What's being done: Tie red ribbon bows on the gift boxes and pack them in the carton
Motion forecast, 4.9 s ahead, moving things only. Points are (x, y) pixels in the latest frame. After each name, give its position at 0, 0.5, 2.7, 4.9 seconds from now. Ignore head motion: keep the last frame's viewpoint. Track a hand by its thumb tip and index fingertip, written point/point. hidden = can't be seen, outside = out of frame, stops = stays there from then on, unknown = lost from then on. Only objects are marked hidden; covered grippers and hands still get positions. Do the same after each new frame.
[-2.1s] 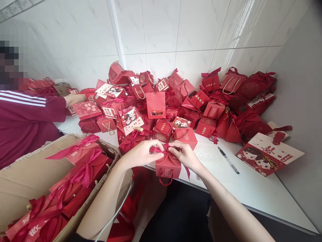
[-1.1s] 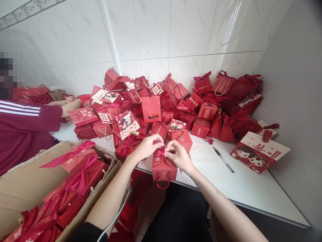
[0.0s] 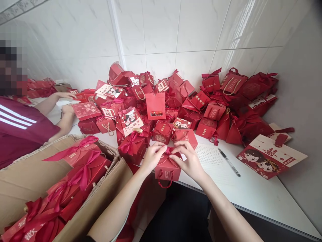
light red gift box with ribbon bow and cord handle: (168, 167) (168, 167) (168, 164) (74, 161)
right hand: (171, 153)/(172, 153) (176, 151)/(174, 155) (187, 152)/(185, 154) (184, 175)/(182, 177)

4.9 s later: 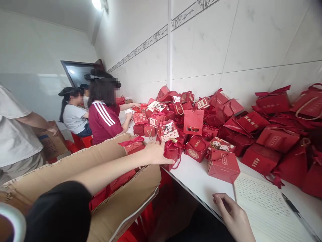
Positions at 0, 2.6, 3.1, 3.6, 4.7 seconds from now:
clear pen with black cap: (301, 218) (301, 218) outside outside outside
dark red hexagonal gift box with gold emblem: (172, 151) (175, 144) stops
right hand: (215, 196)/(213, 200) (308, 205)/(311, 212) outside/(314, 203) (308, 195)/(301, 202) (295, 205)/(308, 220)

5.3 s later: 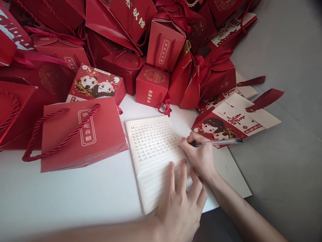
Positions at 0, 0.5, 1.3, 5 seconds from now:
clear pen with black cap: (214, 143) (218, 140) (178, 178) (170, 157)
left hand: (202, 205)/(202, 180) (202, 203)/(201, 180) (152, 220)/(153, 220) unknown
right hand: (185, 139)/(192, 149) (188, 140)/(199, 148) (99, 188)/(78, 158) (182, 145)/(167, 144)

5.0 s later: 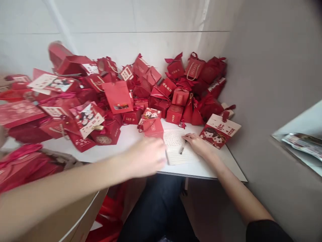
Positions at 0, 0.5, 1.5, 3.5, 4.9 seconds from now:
clear pen with black cap: (183, 145) (215, 137) (199, 148) (181, 138) (181, 138)
light red gift box with ribbon bow and cord handle: (153, 128) (153, 128) (153, 128) (153, 128) (70, 183)
left hand: (163, 155)/(163, 156) (193, 181)/(195, 169) (190, 171)/(194, 169) (175, 176)/(175, 174) unknown
right hand: (191, 141)/(182, 140) (196, 129)/(200, 132) (171, 140)/(176, 145) (156, 141)/(153, 125) unknown

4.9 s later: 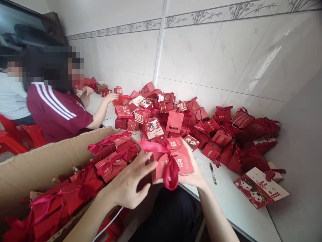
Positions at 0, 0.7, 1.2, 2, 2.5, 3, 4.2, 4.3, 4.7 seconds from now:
clear pen with black cap: (213, 173) (213, 173) (213, 173) (213, 173) (213, 173) (213, 173) (227, 187) (226, 187) (224, 186)
light red gift box with ribbon bow and cord handle: (170, 160) (160, 162) (87, 166) (81, 169) (80, 171) hidden hidden hidden hidden
left hand: (144, 180)/(156, 162) (158, 185)/(151, 142) (69, 162)/(83, 162) (82, 179)/(70, 168) (78, 169)/(76, 171) unknown
right hand: (177, 181)/(179, 140) (167, 186)/(177, 145) (166, 171)/(166, 164) (167, 173)/(167, 167) (167, 173)/(167, 166) (222, 173)/(222, 176) (209, 170)/(214, 177) stops

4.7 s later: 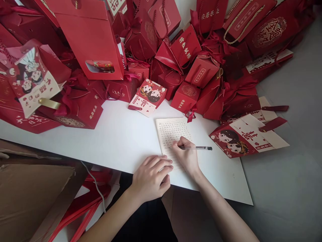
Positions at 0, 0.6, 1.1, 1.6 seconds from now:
clear pen with black cap: (195, 148) (198, 147) (183, 139) (183, 139)
dark red hexagonal gift box with gold emblem: (80, 109) (80, 109) (80, 109) (79, 118)
left hand: (167, 174)/(173, 170) (168, 174)/(174, 170) (153, 187)/(162, 179) outside
right hand: (175, 142)/(183, 150) (178, 142)/(187, 150) (186, 135)/(184, 126) (52, 132)/(65, 101)

